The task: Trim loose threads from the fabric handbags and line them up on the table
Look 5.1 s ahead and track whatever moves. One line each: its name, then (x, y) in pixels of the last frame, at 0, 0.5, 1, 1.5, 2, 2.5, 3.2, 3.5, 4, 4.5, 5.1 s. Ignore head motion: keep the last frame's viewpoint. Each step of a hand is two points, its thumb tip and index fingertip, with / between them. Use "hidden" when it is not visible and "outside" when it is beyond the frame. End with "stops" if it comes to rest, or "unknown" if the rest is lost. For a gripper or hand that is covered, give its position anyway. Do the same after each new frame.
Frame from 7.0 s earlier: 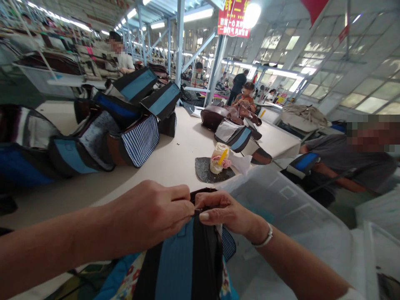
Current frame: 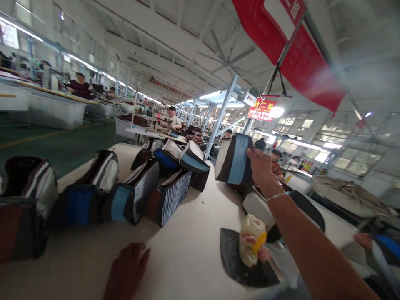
left hand: (146, 252)/(147, 251) outside outside outside outside outside outside outside outside outside outside

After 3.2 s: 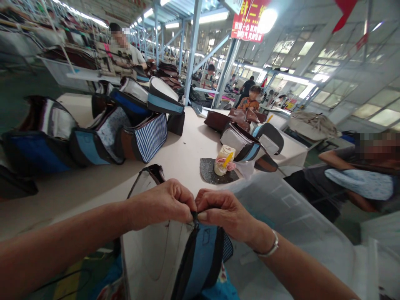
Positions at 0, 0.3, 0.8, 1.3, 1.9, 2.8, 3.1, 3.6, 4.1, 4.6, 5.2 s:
fabric handbag with blue and brown stripes and white panels: (176, 246) (175, 246) (176, 246) (176, 243) (174, 242) (187, 252) (180, 253) (177, 253) (92, 276) (93, 268) (117, 254)
left hand: (191, 221)/(189, 223) (192, 222)/(187, 223) (190, 222)/(190, 224) (191, 217)/(189, 223) (195, 208)/(186, 222) (198, 224)/(180, 234) (191, 205)/(174, 230) (186, 217)/(168, 222) (116, 218)/(129, 199) (131, 228)/(129, 222) (149, 215)/(145, 213)
right hand: (198, 220)/(200, 221) (197, 219)/(201, 223) (199, 219)/(203, 222) (200, 215)/(202, 217) (202, 218)/(201, 223) (207, 235)/(210, 227) (205, 231)/(206, 228) (190, 215)/(191, 215) (146, 206)/(149, 199) (145, 209)/(156, 215) (156, 202)/(164, 205)

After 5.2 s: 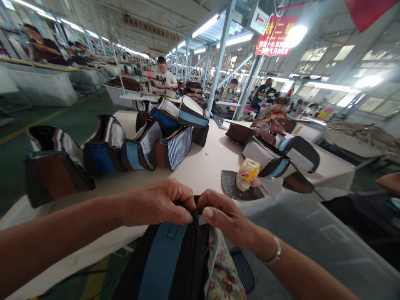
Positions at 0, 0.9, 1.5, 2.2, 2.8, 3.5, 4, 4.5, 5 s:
fabric handbag with blue and brown stripes and white panels: (169, 254) (171, 250) (169, 252) (174, 259) (173, 265) (170, 254) (201, 241) (188, 258) (197, 251)
left hand: (193, 223)/(187, 221) (189, 211)/(185, 218) (185, 210)/(184, 222) (197, 223)/(183, 232) (198, 207)/(188, 229) (189, 199)/(178, 204) (223, 205)/(218, 188) (198, 184)/(192, 207) (210, 218)/(201, 215)
right hand: (200, 213)/(202, 216) (200, 210)/(201, 213) (202, 215)/(200, 213) (218, 221)/(207, 219) (201, 223)/(219, 232) (215, 219)/(212, 214) (205, 207)/(208, 212) (222, 233)/(225, 230) (219, 226)/(220, 221)

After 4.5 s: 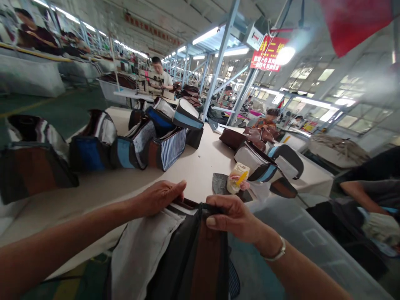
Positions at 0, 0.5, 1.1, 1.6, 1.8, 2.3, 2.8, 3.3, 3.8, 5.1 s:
fabric handbag with blue and brown stripes and white panels: (175, 252) (185, 242) (189, 241) (188, 240) (188, 239) (186, 242) (186, 244) (202, 244) (175, 251) (171, 257)
left hand: (190, 182)/(182, 205) (199, 211)/(191, 210) (202, 212)/(199, 211) (200, 210)/(197, 210) (201, 208)/(196, 210) (195, 204)/(192, 214) (208, 213)/(189, 222) (210, 211)/(200, 218) (171, 212)/(167, 218) (194, 222)/(187, 231)
right hand: (209, 226)/(213, 226) (207, 219)/(209, 216) (206, 208)/(207, 209) (207, 208)/(208, 209) (204, 201)/(208, 207) (205, 208)/(204, 207) (209, 220)/(205, 225) (230, 212)/(220, 218) (206, 222)/(209, 222) (199, 227)/(204, 224)

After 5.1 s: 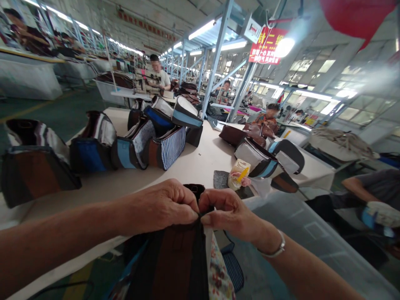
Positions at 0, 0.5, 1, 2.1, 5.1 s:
left hand: (195, 220)/(188, 228) (197, 225)/(190, 228) (195, 220)/(192, 225) (192, 225)/(184, 235) (165, 161)/(164, 161)
right hand: (200, 224)/(205, 221) (202, 227)/(203, 218) (206, 220)/(206, 219) (208, 230)/(199, 231) unknown

